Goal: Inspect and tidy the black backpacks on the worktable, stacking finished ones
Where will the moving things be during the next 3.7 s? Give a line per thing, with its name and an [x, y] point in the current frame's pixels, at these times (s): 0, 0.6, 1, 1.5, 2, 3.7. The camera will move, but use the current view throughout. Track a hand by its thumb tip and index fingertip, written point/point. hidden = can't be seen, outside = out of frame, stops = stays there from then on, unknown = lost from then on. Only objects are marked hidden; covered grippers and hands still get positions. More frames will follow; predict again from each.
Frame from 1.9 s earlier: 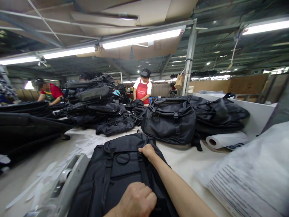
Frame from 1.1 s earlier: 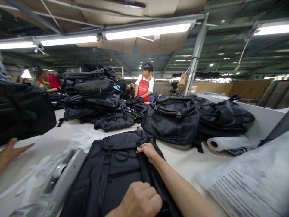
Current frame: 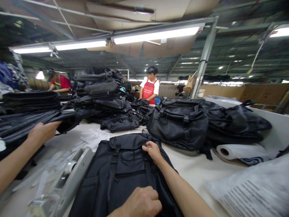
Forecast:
black backpack with buckled flap: [126, 176] [126, 173] [128, 171] [133, 172] [134, 176] [125, 204]
right hand: [143, 147]/[145, 148] [146, 147]/[147, 149] [139, 157]/[143, 144] [139, 194]/[131, 178] [144, 201]/[135, 177] outside

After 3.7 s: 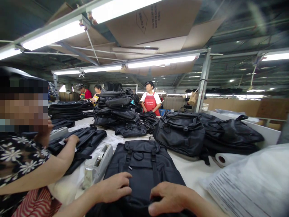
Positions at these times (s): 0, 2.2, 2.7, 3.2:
left hand: [131, 190]/[129, 195] [132, 145]/[129, 148] [133, 148]/[129, 149] [134, 148]/[131, 150]

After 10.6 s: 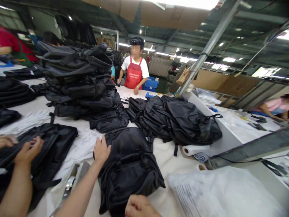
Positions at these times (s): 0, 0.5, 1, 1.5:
black backpack with buckled flap: [129, 169] [128, 167] [134, 179] [133, 181]
left hand: [110, 146]/[106, 138] [129, 189]/[131, 169] [135, 210]/[136, 215] outside

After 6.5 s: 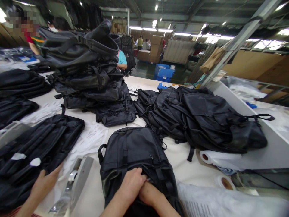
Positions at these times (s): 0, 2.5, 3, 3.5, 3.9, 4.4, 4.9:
black backpack with buckled flap: [137, 170] [137, 172] [136, 169] [135, 172] [135, 182] [136, 184] [137, 191]
left hand: [142, 180]/[144, 182] [138, 196]/[141, 183] [141, 185]/[141, 186] [137, 184]/[138, 185] [126, 200]/[134, 186] [107, 213]/[103, 194] outside/[106, 212]

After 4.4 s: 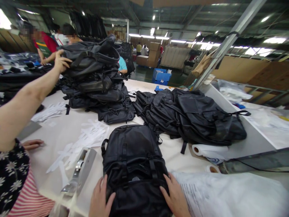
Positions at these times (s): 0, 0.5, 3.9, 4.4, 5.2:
black backpack with buckled flap: [135, 170] [136, 173] [145, 171] [143, 174] [142, 162]
left hand: [110, 192]/[106, 177] [111, 204]/[109, 192] [113, 192]/[114, 189] [103, 168]/[101, 161] unknown
right hand: [162, 187]/[163, 177] [162, 197]/[157, 185] unknown

